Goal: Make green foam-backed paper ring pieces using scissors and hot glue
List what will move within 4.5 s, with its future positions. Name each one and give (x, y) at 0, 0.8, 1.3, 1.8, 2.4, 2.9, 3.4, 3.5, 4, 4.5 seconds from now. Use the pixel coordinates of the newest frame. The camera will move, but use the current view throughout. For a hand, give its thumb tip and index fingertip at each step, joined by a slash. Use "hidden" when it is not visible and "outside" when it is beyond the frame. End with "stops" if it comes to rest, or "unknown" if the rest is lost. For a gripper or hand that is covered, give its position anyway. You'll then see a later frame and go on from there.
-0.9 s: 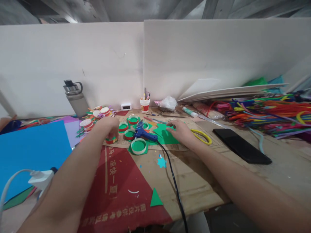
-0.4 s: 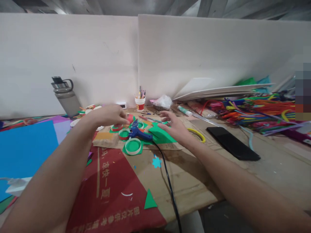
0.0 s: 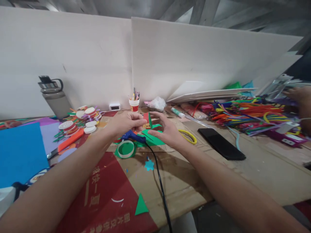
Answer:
red paper ring with green foam base: (146, 121) (163, 114) (162, 113) (163, 109) (159, 113) (158, 117) (157, 122) (157, 122) (156, 114) (159, 123)
small green foam piece: (153, 137) (153, 137) (156, 132) (148, 112) (156, 108) (155, 111) (154, 112) (154, 112) (155, 111) (156, 114)
left hand: (149, 122)/(143, 128) (146, 118)/(144, 119) (152, 137)/(150, 127) (154, 115)/(152, 110) (154, 108)/(156, 112) (156, 112)/(157, 111) (152, 111)/(156, 108) (153, 111)/(156, 108) (159, 117)/(159, 112) (156, 113)/(160, 111)
right hand: (147, 131)/(150, 112) (164, 110)/(162, 113) (161, 113)/(162, 113) (159, 115)/(165, 105) (155, 119)/(163, 103) (158, 118)/(164, 102) (167, 109)/(163, 109) (166, 109)/(163, 109) (162, 114)/(161, 109) (168, 108)/(162, 111)

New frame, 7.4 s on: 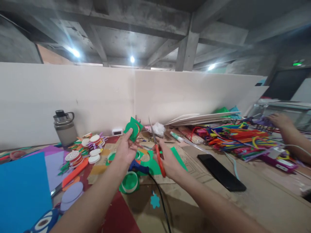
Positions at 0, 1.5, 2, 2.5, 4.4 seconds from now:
red paper ring with green foam base: (133, 131) (138, 134) (137, 134) (138, 135) (118, 121)
small green foam piece: (133, 127) (137, 132) (136, 131) (137, 132) (118, 117)
scissors with red and yellow handles: (157, 149) (151, 152) (153, 151) (152, 152) (176, 160)
left hand: (133, 129)/(132, 130) (137, 132)/(140, 135) (137, 132)/(140, 134) (138, 132)/(141, 135) (119, 120)/(116, 119)
right hand: (154, 153)/(151, 141) (144, 152)/(142, 148) (143, 151)/(141, 145) (144, 152)/(142, 147) (141, 151)/(141, 151)

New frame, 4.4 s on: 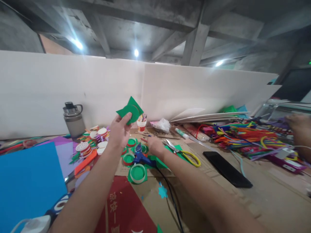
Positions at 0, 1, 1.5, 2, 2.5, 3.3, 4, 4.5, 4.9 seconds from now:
red paper ring with green foam base: (130, 113) (136, 119) (139, 121) (140, 121) (141, 121) (141, 121) (142, 121) (141, 121) (139, 119)
small green foam piece: (130, 109) (134, 117) (137, 118) (140, 117) (142, 117) (141, 117) (142, 117) (140, 116) (138, 115)
red and white pen: hidden (168, 114) (167, 124) (166, 125) (166, 127) (167, 126) stops
left hand: (131, 112)/(128, 111) (139, 120)/(136, 118) (142, 121)/(141, 117) (144, 123)/(144, 117) (145, 123)/(145, 117) (144, 124)/(143, 117) (144, 124)/(145, 117) (143, 124)/(142, 118) (141, 121)/(139, 117)
right hand: (147, 144)/(147, 144) (161, 116)/(165, 110) (155, 120)/(152, 119) (154, 121)/(152, 120) (154, 122)/(151, 120) (156, 121)/(154, 119) stops

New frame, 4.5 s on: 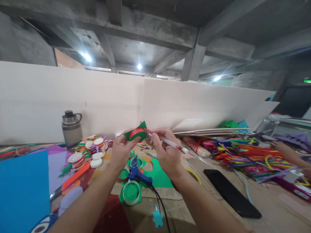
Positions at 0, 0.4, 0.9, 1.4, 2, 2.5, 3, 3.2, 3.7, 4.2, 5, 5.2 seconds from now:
red paper ring with green foam base: (138, 134) (136, 133) (134, 130) (132, 129) (130, 128) (135, 130) (140, 134) (140, 134) (141, 135) (142, 135) (135, 130) (134, 131)
small green foam piece: (137, 129) (135, 128) (133, 125) (132, 124) (130, 123) (133, 127) (140, 130) (140, 130) (141, 130) (142, 130) (133, 127) (134, 126)
red and white pen: (166, 141) (165, 141) (163, 142) (159, 143) (156, 144) (168, 142) (167, 144) (165, 144) (161, 150) (155, 156) (167, 133) (156, 135)
left hand: (139, 137)/(139, 131) (137, 135)/(136, 130) (134, 131)/(131, 125) (131, 128)/(129, 127) (129, 127)/(129, 126) (138, 132)/(136, 128) (144, 137)/(145, 132) (144, 137)/(145, 130) (143, 138)/(145, 131) (140, 141)/(143, 134) (135, 130)/(133, 128) (135, 130)/(133, 129)
right hand: (154, 135)/(152, 134) (153, 135)/(152, 135) (152, 136)/(150, 133) (150, 139)/(148, 134) (147, 141)/(145, 138) (157, 136)/(156, 133) (154, 136)/(152, 135) (153, 137)/(151, 136) (149, 142)/(146, 140) (143, 148)/(140, 146) (158, 130)/(157, 123) (144, 136)/(147, 126)

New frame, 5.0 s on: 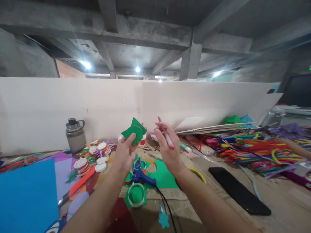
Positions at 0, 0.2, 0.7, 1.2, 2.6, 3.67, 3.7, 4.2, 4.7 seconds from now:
red paper ring with green foam base: (136, 133) (135, 134) (140, 135) (144, 144) (137, 138) (140, 138) (140, 138) (138, 136) (136, 135)
small green foam piece: (134, 130) (134, 129) (139, 130) (143, 139) (143, 137) (141, 135) (141, 135) (140, 133) (141, 131)
red and white pen: (166, 133) (155, 136) (156, 139) (155, 140) (171, 143) (164, 149) (164, 149) (161, 150) (158, 155)
left hand: (135, 133)/(133, 131) (135, 133)/(134, 132) (140, 136)/(138, 136) (141, 147)/(141, 136) (136, 138)/(135, 135) (140, 138)/(141, 133) (139, 138)/(141, 133) (137, 135)/(137, 134) (137, 134)/(135, 134)
right hand: (157, 131)/(155, 125) (144, 138)/(147, 128) (145, 139)/(146, 132) (150, 147)/(146, 139) (161, 135)/(157, 133) (154, 141)/(152, 141) (154, 141)/(151, 141) (152, 144)/(150, 143) (148, 148)/(146, 147)

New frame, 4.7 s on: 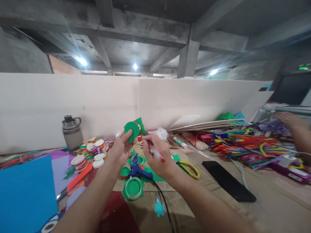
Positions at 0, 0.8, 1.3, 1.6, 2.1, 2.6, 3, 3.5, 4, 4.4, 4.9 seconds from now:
red paper ring with green foam base: (132, 131) (134, 132) (141, 134) (141, 135) (143, 136) (143, 137) (143, 135) (144, 137) (145, 137) (142, 136) (138, 131)
small green foam piece: (138, 127) (134, 128) (140, 131) (140, 132) (142, 133) (142, 134) (142, 133) (141, 136) (139, 137) (137, 135) (139, 129)
red and white pen: (154, 150) (164, 144) (167, 145) (168, 146) (165, 151) (163, 152) (166, 151) (159, 148) (152, 155) (164, 150) (155, 137)
left hand: (133, 130)/(132, 131) (135, 133)/(135, 127) (141, 138)/(141, 132) (141, 140)/(142, 132) (144, 140)/(145, 134) (146, 140)/(145, 134) (144, 139)/(145, 133) (146, 140)/(147, 134) (142, 143)/(146, 134) (143, 137)/(143, 131) (137, 133)/(138, 130)
right hand: (144, 143)/(142, 142) (152, 136)/(150, 135) (154, 136)/(152, 135) (154, 136)/(152, 135) (151, 141)/(148, 140) (150, 142)/(148, 140) (152, 140)/(149, 139) (149, 140)/(147, 140) (142, 147)/(141, 147) (152, 139)/(148, 136) (143, 139)/(149, 127)

